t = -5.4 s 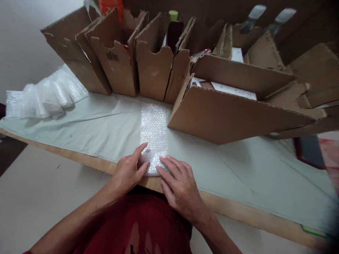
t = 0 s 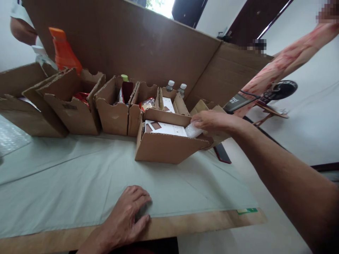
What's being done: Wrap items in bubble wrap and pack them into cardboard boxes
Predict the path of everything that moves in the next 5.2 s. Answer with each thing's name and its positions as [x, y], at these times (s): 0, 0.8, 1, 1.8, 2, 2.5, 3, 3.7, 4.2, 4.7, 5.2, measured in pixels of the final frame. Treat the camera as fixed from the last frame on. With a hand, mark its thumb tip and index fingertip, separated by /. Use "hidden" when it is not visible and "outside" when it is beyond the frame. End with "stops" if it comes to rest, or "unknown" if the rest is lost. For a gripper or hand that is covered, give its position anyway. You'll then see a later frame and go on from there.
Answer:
bubble wrap strip: [194, 130] [190, 133] [191, 133] [180, 166] [202, 132] [164, 152] [238, 185] [224, 169] hidden hidden hidden
cardboard box with white carton: [171, 140] [171, 140] [171, 140] [137, 173] [160, 131] [115, 163] [216, 176] [213, 154] [197, 129] [195, 123] [195, 123]
left hand: [146, 215]/[153, 203] [146, 212]/[153, 203] [134, 193]/[138, 179] [106, 196]/[97, 178] [137, 159]/[118, 137] [81, 198]/[71, 177] [184, 159]/[177, 143] [196, 188]/[188, 161] [185, 189]/[185, 163] [184, 188]/[187, 170] [185, 188]/[189, 174]
right hand: [192, 127]/[191, 130] [192, 129]/[188, 132] [224, 128]/[216, 128] [168, 192]/[174, 162] [186, 159]/[182, 147] [152, 181]/[153, 159] [213, 213]/[224, 200] [202, 178]/[206, 171] [190, 151]/[195, 152] [181, 149]/[179, 142] [179, 146]/[177, 136]

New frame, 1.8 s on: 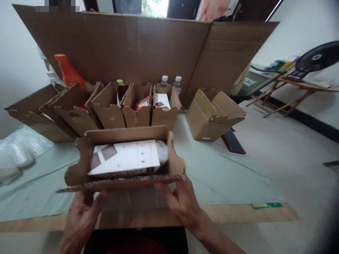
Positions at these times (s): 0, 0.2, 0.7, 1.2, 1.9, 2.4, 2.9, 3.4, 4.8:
bubble wrap strip: [163, 152] [171, 116] [139, 138] [237, 171] [225, 158] hidden hidden hidden hidden
cardboard box with white carton: [126, 161] [138, 121] [100, 150] [211, 164] [212, 142] [197, 120] [193, 114] stops
cardboard box with white carton: [165, 107] [165, 107] [165, 107] [165, 107] [165, 107] [165, 107] [165, 107] [165, 107] [203, 173]
left hand: [104, 182]/[99, 169] [114, 145]/[107, 131] [78, 180]/[75, 166] [176, 149]/[172, 135] [195, 179]/[188, 153] [187, 181]/[185, 155] [186, 180]/[189, 162] [186, 180]/[191, 166] [162, 189]/[154, 163]
right hand: [156, 178]/[162, 150] [167, 145]/[169, 136] [137, 167]/[141, 149] [214, 203]/[229, 191] [204, 169]/[211, 163] [192, 143]/[199, 144] [182, 142]/[180, 135] [179, 138]/[176, 130] [219, 213]/[223, 199]

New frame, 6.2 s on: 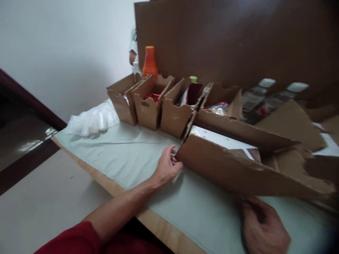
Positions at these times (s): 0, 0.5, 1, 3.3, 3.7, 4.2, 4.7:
cardboard box with white carton: [244, 161] [223, 157] stops
bubble wrap strip: hidden hidden [100, 115] outside [186, 201] [187, 201] [185, 194]
left hand: [180, 163]/[176, 146] [104, 132]/[105, 128] [105, 124]/[100, 117] [142, 208]/[144, 195] [144, 171]/[144, 165] [148, 171]/[149, 157] [161, 183]/[165, 169]

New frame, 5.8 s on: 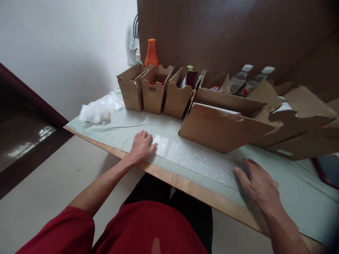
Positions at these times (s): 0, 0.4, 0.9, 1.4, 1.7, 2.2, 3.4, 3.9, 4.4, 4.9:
bubble wrap strip: [190, 157] [194, 162] [188, 165] [170, 161] [165, 159] [167, 148] [164, 147] [164, 146] [164, 144] [165, 151]
left hand: [156, 145]/[155, 140] [157, 147]/[159, 145] [153, 138]/[156, 128] [165, 119]/[171, 116] [165, 128]/[171, 122] [146, 173]/[156, 160] [153, 161]/[156, 156] [154, 162]/[157, 156] [156, 150]/[157, 145] [155, 153]/[157, 147]
right hand: [234, 167]/[236, 162] [235, 171]/[238, 173] [227, 180]/[229, 168] [178, 197]/[182, 176] [167, 197]/[166, 180] [180, 177]/[174, 169] [170, 162]/[165, 157] [169, 164]/[164, 160] [168, 160]/[166, 153] [171, 160]/[170, 152]

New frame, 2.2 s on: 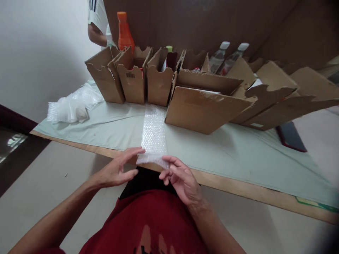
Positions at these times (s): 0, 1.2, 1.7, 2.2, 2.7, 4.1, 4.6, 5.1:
bubble wrap strip: [154, 138] [151, 137] [151, 135] [151, 134] [153, 140] [164, 152] [186, 169] [245, 96]
left hand: [135, 167]/[144, 151] [141, 153]/[145, 147] [143, 153]/[145, 147] [143, 141]/[144, 136] [143, 144]/[144, 138] [159, 158]/[160, 147] [177, 167]/[183, 156] [190, 101]/[198, 92]
right hand: [169, 164]/[162, 157] [159, 150]/[154, 147] [158, 152]/[153, 150] [157, 149]/[154, 143] [159, 148]/[158, 141] [171, 157]/[169, 148] [194, 167]/[188, 161] [256, 86]/[257, 85]

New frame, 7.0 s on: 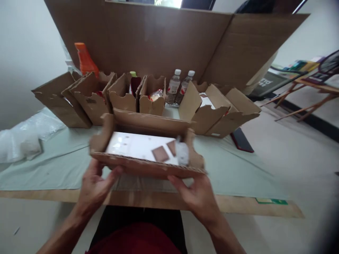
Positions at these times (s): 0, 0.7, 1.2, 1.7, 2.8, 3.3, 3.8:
cardboard box with white carton: [147, 150] [197, 146] [190, 128] [181, 107] [178, 95] stops
bubble wrap strip: [182, 153] [190, 149] [193, 147] hidden hidden hidden hidden
cardboard box with snack packet: [153, 97] [153, 97] [153, 97] [153, 97] [154, 102] [191, 151] [180, 127]
left hand: [125, 162]/[116, 152] [171, 146]/[163, 127] [180, 162]/[171, 138] [172, 160]/[168, 140] [161, 152]/[163, 142] [140, 159]/[131, 141] [155, 151]/[150, 133]
right hand: [173, 168]/[178, 150] [201, 176]/[224, 164] [188, 155]/[194, 153] [181, 132]/[182, 137] [157, 113]/[155, 116] [232, 168]/[233, 161] [192, 151]/[193, 149]

